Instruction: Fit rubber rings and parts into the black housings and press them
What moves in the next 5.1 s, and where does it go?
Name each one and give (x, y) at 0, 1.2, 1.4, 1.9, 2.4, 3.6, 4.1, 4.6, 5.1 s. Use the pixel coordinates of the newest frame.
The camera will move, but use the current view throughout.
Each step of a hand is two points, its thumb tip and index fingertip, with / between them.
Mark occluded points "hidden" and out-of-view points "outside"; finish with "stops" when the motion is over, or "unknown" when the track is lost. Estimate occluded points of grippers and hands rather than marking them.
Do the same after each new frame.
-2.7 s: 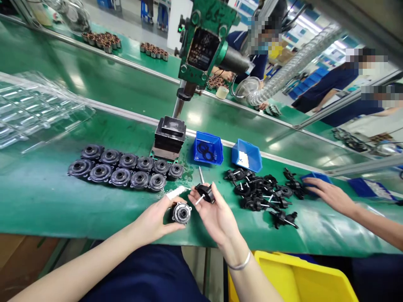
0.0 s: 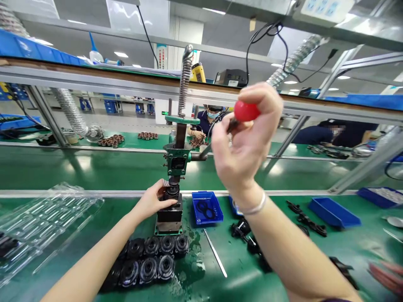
press lever with red knob: (247, 110) (201, 141) stops
round black housing: (171, 195) outside outside outside outside (349, 253) stops
black cover with metal shaft: (172, 189) outside outside outside (198, 298) (357, 251) stops
round black housing: (181, 244) (181, 244) (181, 244) (181, 244) (181, 244) (181, 244) (187, 259) outside outside
black cover with metal shaft: hidden hidden hidden hidden hidden (273, 265) (278, 264) (249, 266) (210, 291)
left hand: (176, 200)/(169, 189) outside/(205, 291) outside/(204, 296) outside/(199, 301) outside/(207, 287) (216, 289)/(219, 261) (184, 258)/(193, 245) outside/(201, 275) outside/(198, 289)
right hand: (214, 117)/(229, 81) (174, 184)/(177, 173) (182, 196)/(188, 178) outside/(189, 283) outside/(210, 279) (273, 276)/(269, 261) (281, 271)/(282, 270) (255, 254)/(252, 260) (210, 294)/(212, 289)

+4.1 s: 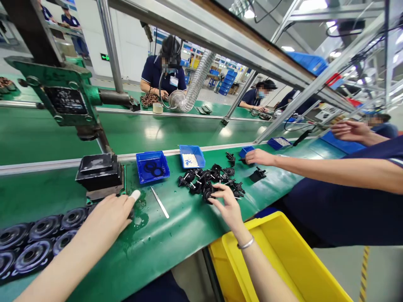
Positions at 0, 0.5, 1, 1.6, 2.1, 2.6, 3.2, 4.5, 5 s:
press lever with red knob: (110, 46) (110, 46) (110, 46) (110, 46) (110, 46) outside outside (112, 49) (112, 49)
round black housing: (128, 213) (144, 245) (143, 244) (136, 244) (127, 247) (84, 152) (82, 151) (163, 236) (164, 242)
black cover with metal shaft: (210, 194) (184, 202) (144, 232) (144, 237) (137, 240) (89, 144) (86, 144) (165, 234) (169, 241)
left hand: (125, 213)/(136, 200) (150, 253)/(143, 221) (149, 256)/(142, 231) (148, 253)/(144, 227) (139, 249)/(133, 227) (97, 158)/(88, 145) (96, 161)/(86, 148) (158, 239)/(161, 221) (170, 256)/(171, 237)
right hand: (211, 197)/(212, 197) (189, 192)/(187, 197) (143, 234)/(147, 230) (141, 243)/(145, 234) (135, 244)/(138, 210) unknown

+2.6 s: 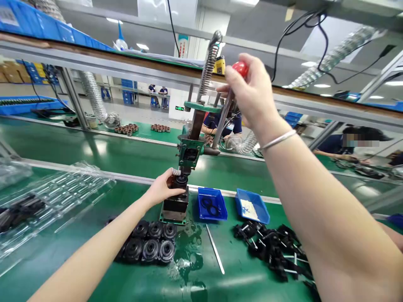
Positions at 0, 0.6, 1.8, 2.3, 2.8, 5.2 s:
press lever with red knob: (236, 113) (269, 78) (219, 131) stops
round black housing: (179, 185) (179, 184) (237, 301) outside outside hidden
black cover with metal shaft: (181, 179) (181, 179) (233, 301) outside outside hidden
left hand: (185, 191)/(179, 179) (186, 194)/(178, 181) outside/(226, 280) outside outside (170, 265)/(166, 235)

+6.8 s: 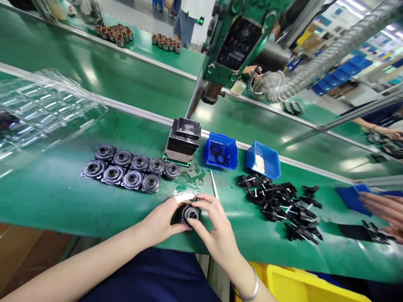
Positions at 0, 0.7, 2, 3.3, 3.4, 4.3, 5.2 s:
round black housing: (188, 216) (188, 215) (192, 122) hidden hidden hidden hidden
black cover with metal shaft: (191, 214) (191, 213) (200, 112) hidden hidden hidden hidden
round black housing: (172, 170) (172, 170) (172, 170) (172, 170) (172, 170) (172, 170) (189, 210)
black cover with metal shaft: hidden hidden hidden (316, 207) (316, 207) (305, 204) (227, 199)
left hand: (188, 226)/(190, 199) (186, 225)/(192, 214) (206, 129)/(198, 114) unknown

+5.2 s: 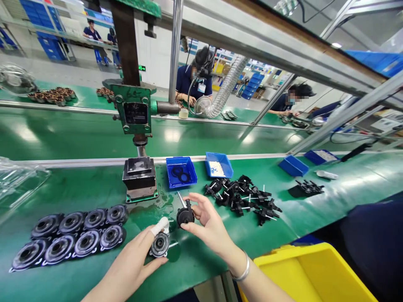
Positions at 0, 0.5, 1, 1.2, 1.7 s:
black cover with metal shaft: (185, 216) (181, 211) (160, 230) (159, 236) (161, 241)
left hand: (161, 255)/(165, 223) (160, 252)/(156, 221) (161, 255)/(155, 221) (161, 256)/(156, 224) (158, 254)/(160, 234)
right hand: (183, 227)/(190, 197) (177, 219)/(183, 193) (162, 231)/(162, 224) (158, 240)/(156, 234) (158, 246)/(163, 228)

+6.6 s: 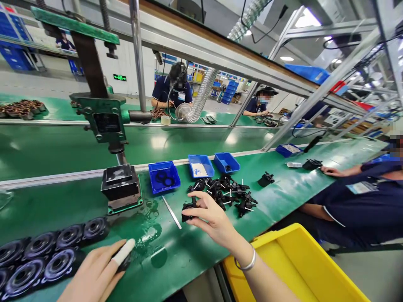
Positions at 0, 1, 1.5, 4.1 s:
round black housing: hidden (139, 243) (137, 242) (264, 183)
black cover with metal shaft: (190, 211) (137, 231) (140, 238) (268, 179)
right hand: (190, 220)/(183, 214) (138, 236)/(131, 231) (139, 243)/(139, 219) (260, 181)/(267, 179)

